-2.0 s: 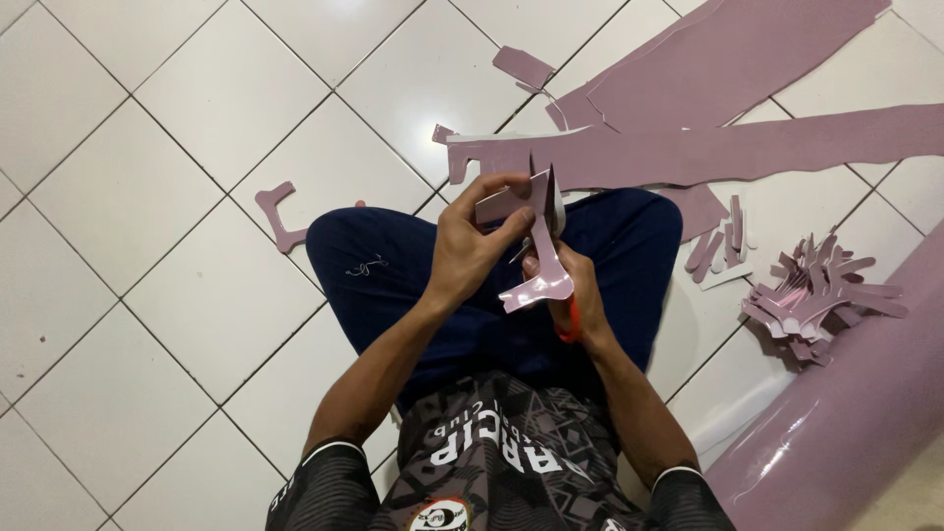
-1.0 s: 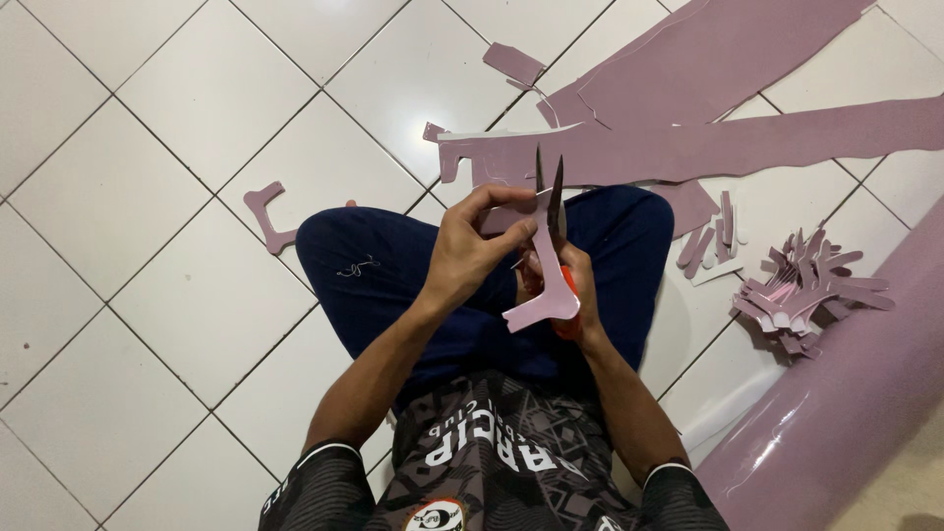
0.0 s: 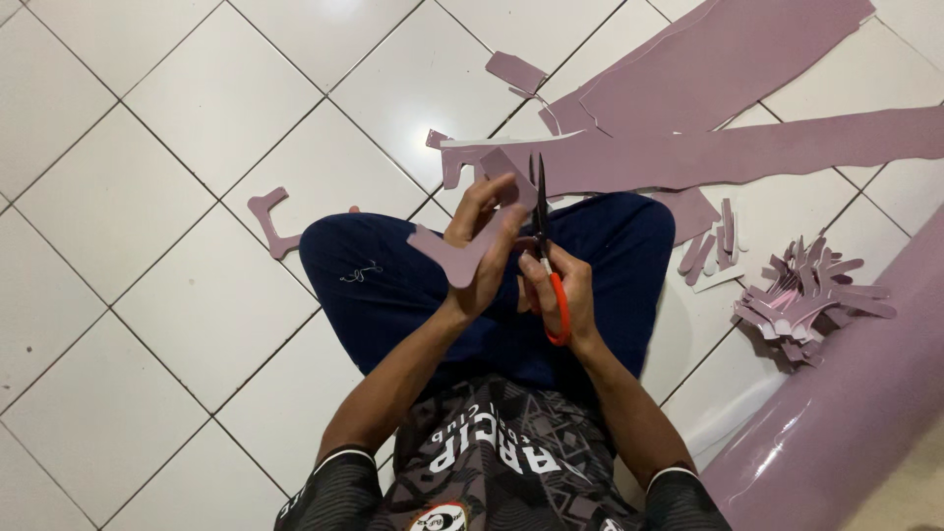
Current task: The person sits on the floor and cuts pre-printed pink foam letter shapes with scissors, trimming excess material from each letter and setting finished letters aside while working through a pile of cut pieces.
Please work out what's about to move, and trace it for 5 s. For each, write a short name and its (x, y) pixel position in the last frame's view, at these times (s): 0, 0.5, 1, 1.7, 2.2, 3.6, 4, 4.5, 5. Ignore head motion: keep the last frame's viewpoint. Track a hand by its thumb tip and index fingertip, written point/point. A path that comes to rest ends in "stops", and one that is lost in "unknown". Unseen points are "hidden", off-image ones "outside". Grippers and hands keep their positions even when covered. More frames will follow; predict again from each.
orange-handled scissors: (544, 255) (553, 251) (553, 248) (570, 255) (578, 255) (525, 264) (554, 249) (638, 263) (651, 270)
pink U-shaped foam letter: (491, 236) (489, 226) (487, 203) (503, 223) (519, 227) (390, 209) (381, 216) stops
long pink foam strip: (690, 158) (690, 158) (690, 158) (690, 158) (690, 158) (690, 158) (690, 158) (741, 145) (843, 142)
left hand: (520, 222)/(506, 185) (518, 213)/(503, 173) (514, 202)/(517, 169) (537, 214)/(539, 194) (559, 215)/(560, 192) (391, 205)/(373, 205) (417, 170)/(402, 168) (575, 153)/(560, 175) (625, 143)/(621, 126)
right hand: (528, 260)/(515, 254) (536, 253)/(518, 236) (542, 258)/(527, 254) (563, 262)/(533, 258) (566, 257)/(552, 279) (516, 269)/(511, 279) (545, 256)/(539, 264) (627, 263)/(615, 272) (643, 273)/(630, 279)

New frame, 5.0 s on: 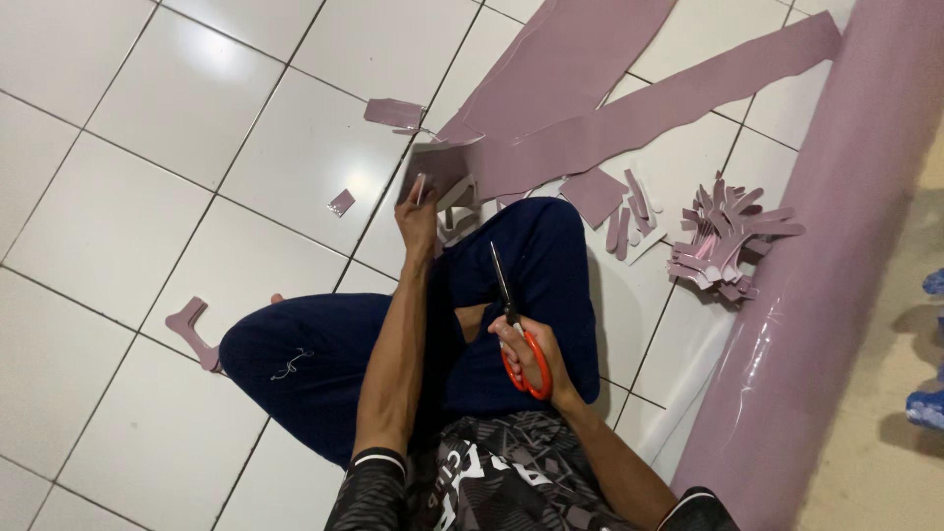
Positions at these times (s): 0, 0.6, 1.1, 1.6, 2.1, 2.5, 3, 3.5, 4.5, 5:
orange-handled scissors: (512, 317) (557, 321) (539, 349) (509, 321) (518, 312) (536, 333) (504, 325) (509, 311) (514, 308) (524, 306)
long pink foam strip: (612, 127) (614, 215) (591, 217) (581, 212) (597, 212) (554, 176) (561, 187) (567, 188) (555, 186) (631, 171)
left hand: (438, 178)/(428, 161) (470, 279)/(475, 269) (474, 259)/(475, 256) (452, 267)/(457, 259) (463, 274)/(467, 263) (404, 157)/(407, 150) (440, 268)/(434, 249) (453, 292)/(440, 257) (464, 287)/(444, 242) (477, 250)/(468, 204)
right hand: (502, 326)/(494, 335) (546, 322)/(532, 318) (538, 354)/(521, 362) (500, 327)/(485, 311) (514, 315)/(505, 334) (526, 343)/(511, 336) (504, 331)/(482, 326) (512, 322)/(488, 321) (507, 319)/(507, 333) (521, 321)/(502, 313)

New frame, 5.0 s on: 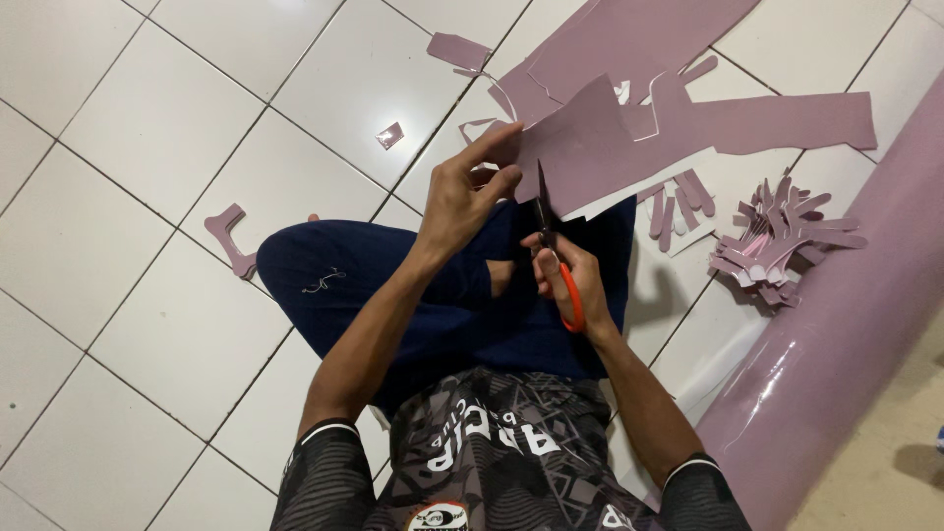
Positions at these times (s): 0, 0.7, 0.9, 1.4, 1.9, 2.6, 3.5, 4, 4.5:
orange-handled scissors: (550, 240) (547, 244) (546, 245) (560, 246) (553, 243) (544, 254) (546, 261) (537, 269) (525, 265)
long pink foam strip: (686, 127) (681, 132) (682, 130) (689, 137) (674, 132) (651, 131) (641, 132) (623, 131) (616, 129)
left hand: (518, 174)/(518, 125) (517, 184)/(519, 135) (506, 159)/(511, 141) (524, 188)/(528, 173) (521, 193)/(523, 184) (513, 186)/(512, 148) (517, 201)/(516, 164) (478, 165)/(481, 132) (465, 191)/(469, 165)
right hand: (545, 250)/(526, 247) (530, 252)/(531, 266) (529, 253)/(529, 259) (543, 248)/(527, 249) (543, 245)/(524, 255) (533, 254)/(521, 267) (529, 252)/(514, 256) (511, 254)/(502, 260) (502, 245)/(489, 253)

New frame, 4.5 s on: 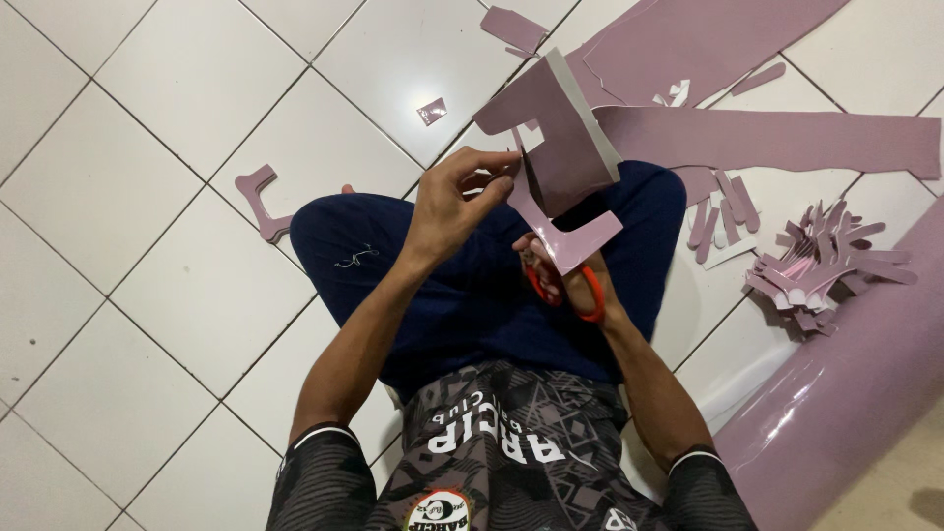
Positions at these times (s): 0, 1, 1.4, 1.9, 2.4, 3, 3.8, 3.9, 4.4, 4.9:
orange-handled scissors: (558, 265) (528, 233) (509, 235) (510, 229) (524, 237) (535, 237) (594, 220) (589, 231) stops
pink U-shaped foam letter: hidden (559, 198) (461, 237) (436, 244) (434, 241) (453, 234) (499, 185) (498, 150) (522, 149) (522, 151)
long pink foam strip: (679, 137) (667, 134) (665, 132) (651, 129) stops
left hand: (509, 183)/(516, 156) (507, 196)/(503, 163) (433, 192)/(454, 166) (418, 192)/(449, 177) (468, 194)/(451, 161) (476, 193)/(472, 176) (551, 188)/(551, 178) (542, 176)/(523, 125) (574, 176)/(561, 119) (573, 179)/(562, 128)
right hand: (537, 243)/(521, 248) (518, 236)/(506, 257) (505, 248)/(491, 254) (502, 239)/(507, 261) (519, 251)/(507, 240) (533, 245)/(516, 259) (566, 221)/(575, 203) (568, 237)/(578, 214) (582, 243)/(566, 229) (575, 243)/(566, 254)

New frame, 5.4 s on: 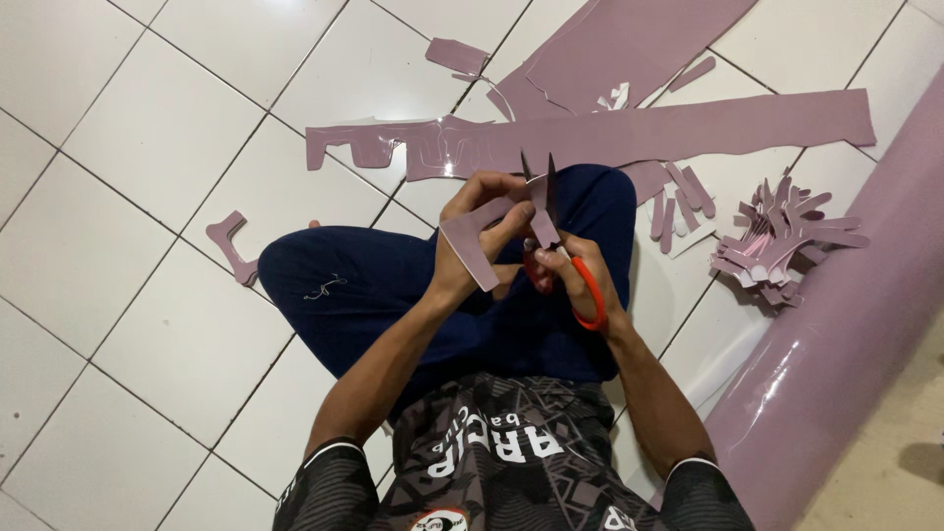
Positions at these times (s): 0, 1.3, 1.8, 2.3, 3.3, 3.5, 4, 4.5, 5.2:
orange-handled scissors: (558, 248) (556, 248) (553, 248) (547, 248) (540, 257) (549, 267) (551, 270) (546, 250) (545, 255)
pink U-shaped foam letter: (491, 211) (478, 180) (483, 169) (517, 151) (513, 168) (527, 188) (524, 199) (533, 239) (531, 249)
left hand: (526, 211)/(520, 189) (515, 206)/(507, 176) (524, 214)/(512, 186) (513, 205)/(506, 160) (507, 196)/(502, 163) (519, 212)/(513, 175) (515, 206)/(491, 167) (513, 210)/(513, 185) (515, 222)/(508, 185)
right hand: (543, 252)/(529, 251) (541, 258)/(528, 255) (537, 254)/(521, 245) (535, 260)/(527, 262) (525, 262)/(516, 271) (524, 254)/(517, 259) (528, 260)/(521, 272) (522, 254)/(510, 239) (520, 250)/(511, 249)

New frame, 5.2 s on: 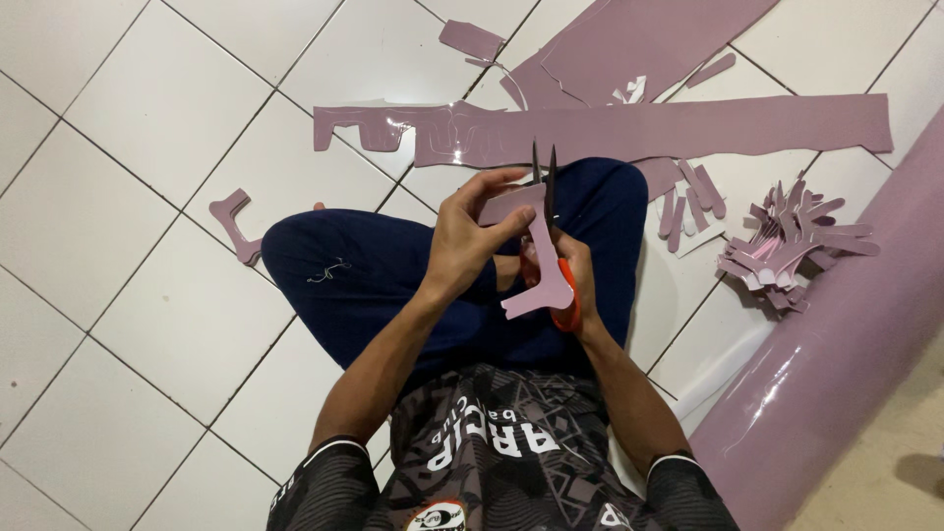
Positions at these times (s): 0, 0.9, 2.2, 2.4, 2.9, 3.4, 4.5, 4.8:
orange-handled scissors: (556, 251) (540, 240) (538, 241) (542, 243) (549, 239) (552, 238) (445, 259) (442, 254)
pink U-shaped foam letter: (543, 245) (488, 228) (474, 205) (474, 207) (485, 214) (492, 214) (229, 226) (226, 217)
left hand: (529, 216)/(523, 177) (516, 217)/(497, 177) (505, 202)/(508, 176) (509, 205)/(513, 183) (519, 203)/(521, 180) (526, 203)/(529, 181) (230, 216)/(205, 221) (233, 210)/(183, 198)
right hand: (531, 245)/(522, 243) (521, 245)/(512, 249) (525, 251)/(510, 244) (531, 252)/(511, 245) (536, 245)/(524, 259) (537, 238)/(525, 255) (433, 262)/(430, 275) (430, 259)/(428, 272)

